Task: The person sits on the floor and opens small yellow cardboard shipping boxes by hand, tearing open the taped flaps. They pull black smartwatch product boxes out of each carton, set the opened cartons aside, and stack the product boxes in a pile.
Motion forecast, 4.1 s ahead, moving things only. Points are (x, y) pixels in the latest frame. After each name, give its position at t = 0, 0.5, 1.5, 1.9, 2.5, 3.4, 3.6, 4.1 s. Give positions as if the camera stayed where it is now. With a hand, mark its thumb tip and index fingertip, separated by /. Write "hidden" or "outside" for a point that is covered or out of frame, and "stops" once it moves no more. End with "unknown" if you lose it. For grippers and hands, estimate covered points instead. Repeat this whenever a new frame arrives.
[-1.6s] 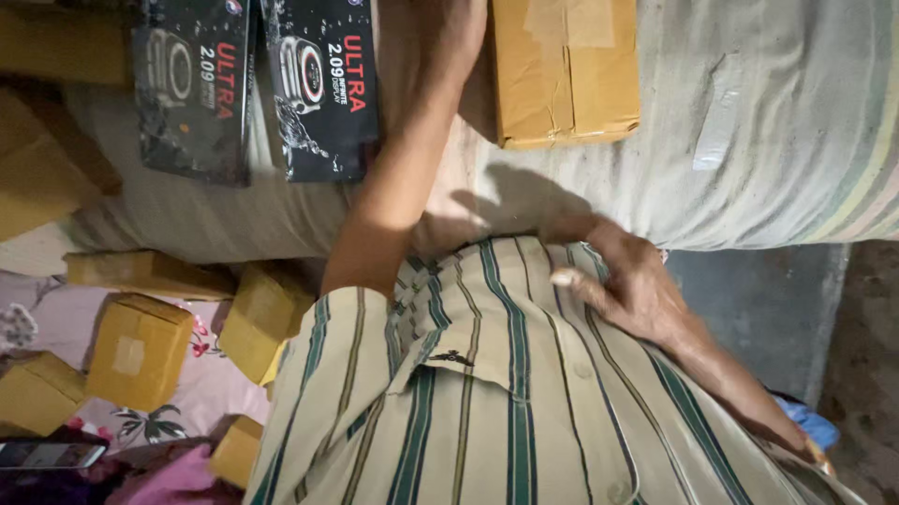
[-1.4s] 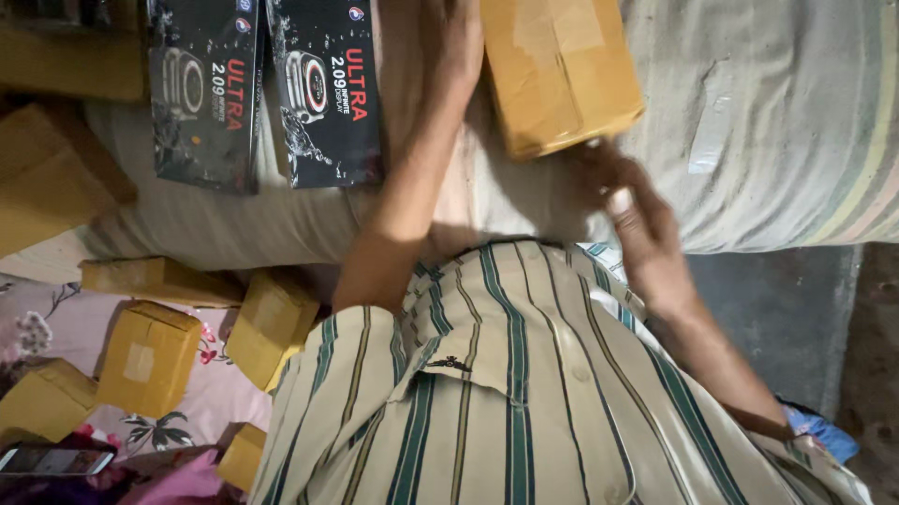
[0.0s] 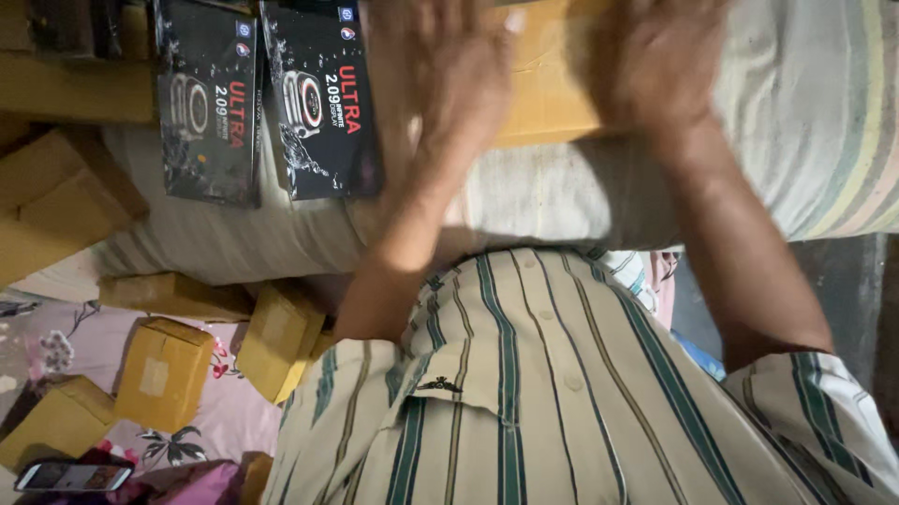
taped yellow cardboard box: (569, 67) (575, 56) (559, 45) (565, 47) (564, 49) (573, 43) (570, 45) (577, 52)
left hand: (511, 23)/outside (546, 141)/(546, 37) (514, 27)/outside (523, 15)/outside (506, 9)/outside (513, 1)/outside outside outside
right hand: (605, 36)/outside (534, 139)/(569, 37) (579, 26)/outside (595, 15)/outside (603, 17)/outside outside outside outside

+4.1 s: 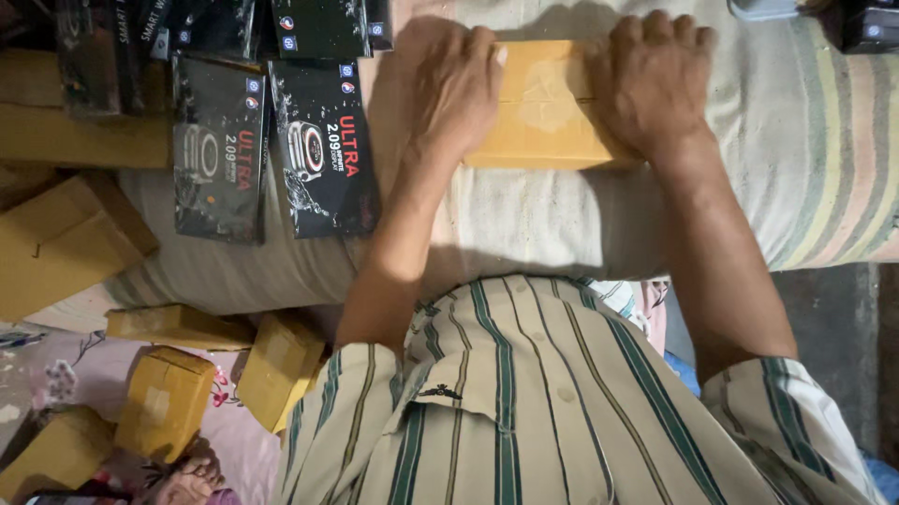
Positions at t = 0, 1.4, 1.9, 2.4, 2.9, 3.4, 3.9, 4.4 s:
taped yellow cardboard box: (556, 104) (557, 84) (553, 90) (561, 89) (570, 49) (561, 105) (558, 109) (557, 112)
left hand: (499, 55)/(487, 48) (519, 132)/(495, 73) (516, 58)/(491, 33) (526, 61)/(481, 28) (451, 43)/(463, 35) (520, 79)/(504, 50) (520, 60)/(519, 62) (501, 58)/(491, 63)
right hand: (596, 52)/(629, 37) (595, 122)/(610, 70) (576, 70)/(605, 26) (624, 56)/(651, 33) (701, 15)/(686, 0) (534, 85)/(550, 44) (554, 63)/(557, 59) (567, 58)/(583, 51)

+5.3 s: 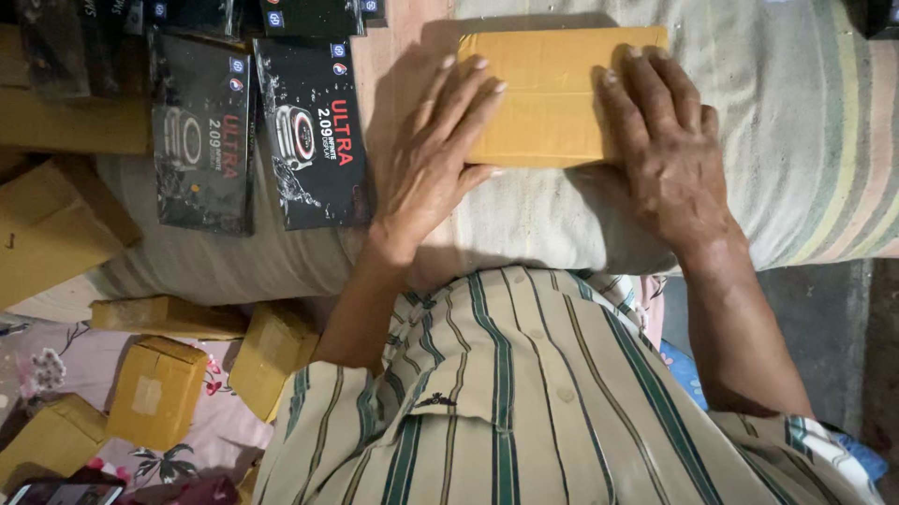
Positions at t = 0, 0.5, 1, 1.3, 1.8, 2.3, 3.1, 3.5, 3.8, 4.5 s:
taped yellow cardboard box: (562, 95) (565, 92) (563, 96) (564, 99) (565, 112) (554, 109) (554, 108) (552, 110) stops
left hand: (500, 176)/(501, 80) (505, 176)/(497, 87) (518, 32)/(504, 10) (479, 67)/(462, 47) (503, 94)/(464, 44) (513, 94)/(461, 51) (524, 103)/(457, 50) (520, 93)/(456, 52) (526, 106)/(455, 56) (505, 86)/(458, 56)
right hand: (573, 175)/(604, 71) (617, 149)/(620, 79) (554, 46)/(576, 41) (606, 74)/(670, 18) (555, 122)/(659, 42) (586, 87)/(651, 21) (558, 98)/(653, 19) (566, 82)/(647, 21) (568, 84)/(646, 23) (594, 77)/(644, 25)

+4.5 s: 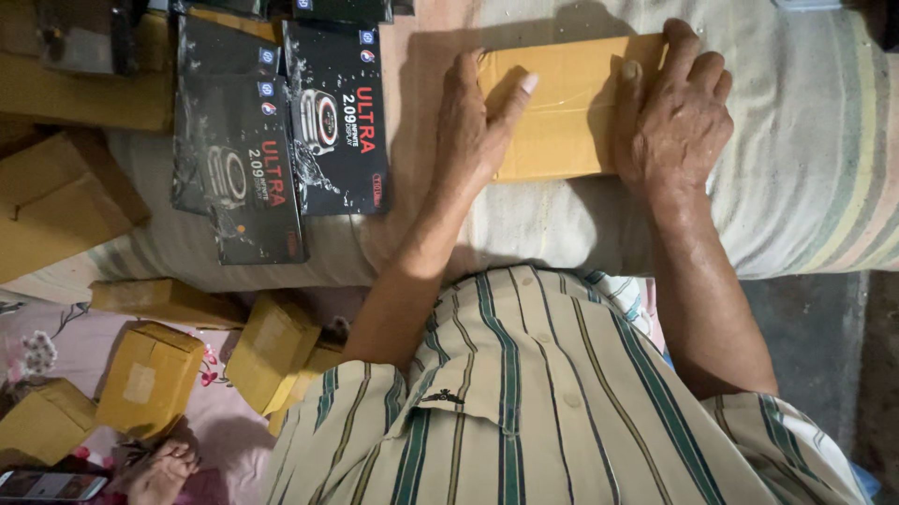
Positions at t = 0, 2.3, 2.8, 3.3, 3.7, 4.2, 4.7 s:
yellow cardboard box with torn flap: hidden hidden outside outside outside (675, 7) (611, 67)
smartwatch box with white back: hidden hidden hidden (644, 30) (634, 23) (614, 103) hidden
right hand: (623, 76)/(676, 27) (584, 73)/(586, 66) (791, 25)/outside (669, 50)/(699, 0) (621, 55)/outside (678, 36)/(691, 6) (654, 80)/(660, 23)

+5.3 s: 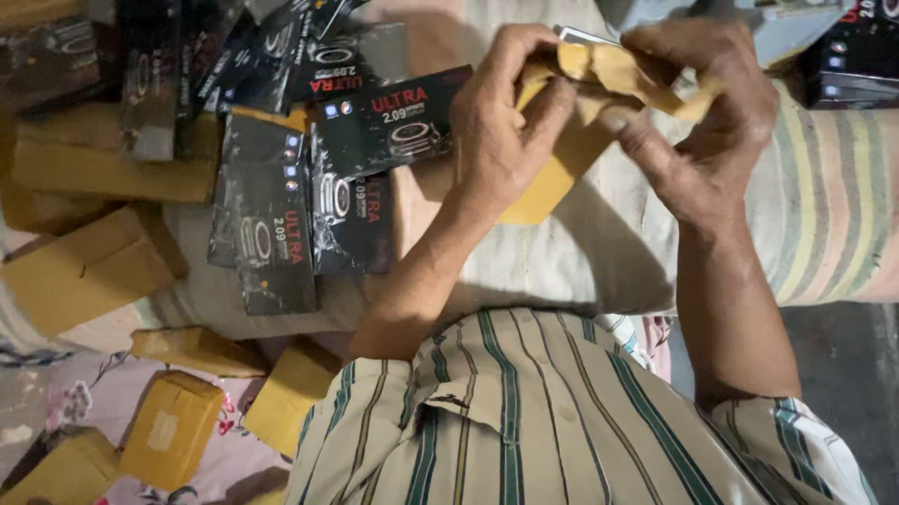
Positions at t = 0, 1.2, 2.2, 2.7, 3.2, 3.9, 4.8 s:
yellow cardboard box with torn flap: (576, 126) (569, 159) (488, 177) (538, 193) (544, 196) (538, 172) (508, 177)
left hand: (568, 82)/(551, 49) (558, 122)/(562, 93) (439, 115)/(435, 94) (500, 113)/(511, 84) (483, 107)/(516, 98) (491, 125)/(487, 118) (487, 124)/(458, 89)
right hand: (621, 109)/(660, 53) (611, 70)/(595, 73) (658, 29)/(653, 42) (781, 63)/(732, 56) (721, 85)/(744, 40) (582, 143)/(634, 114) (563, 146)/(581, 129)

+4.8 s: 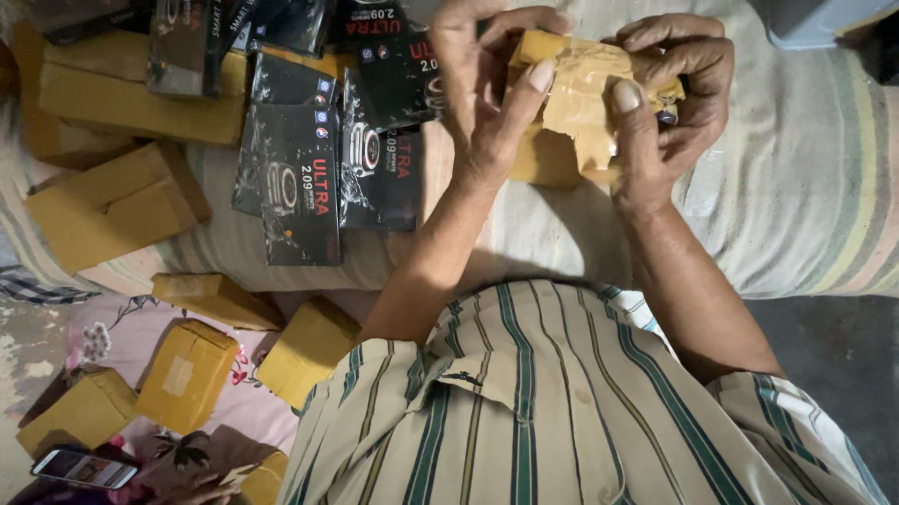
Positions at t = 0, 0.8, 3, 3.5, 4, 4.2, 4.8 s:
yellow cardboard box with torn flap: (583, 112) (576, 92) (655, 92) (583, 159) (582, 158) (579, 158) (596, 136)
left hand: (552, 63)/(525, 20) (602, 68)/outside (693, 30)/outside (603, 103)/(598, 59) (599, 102)/(592, 63) (595, 102)/(589, 63) (598, 94)/(565, 25)
right hand: (636, 89)/(653, 75) (587, 89)/(671, 5) unknown

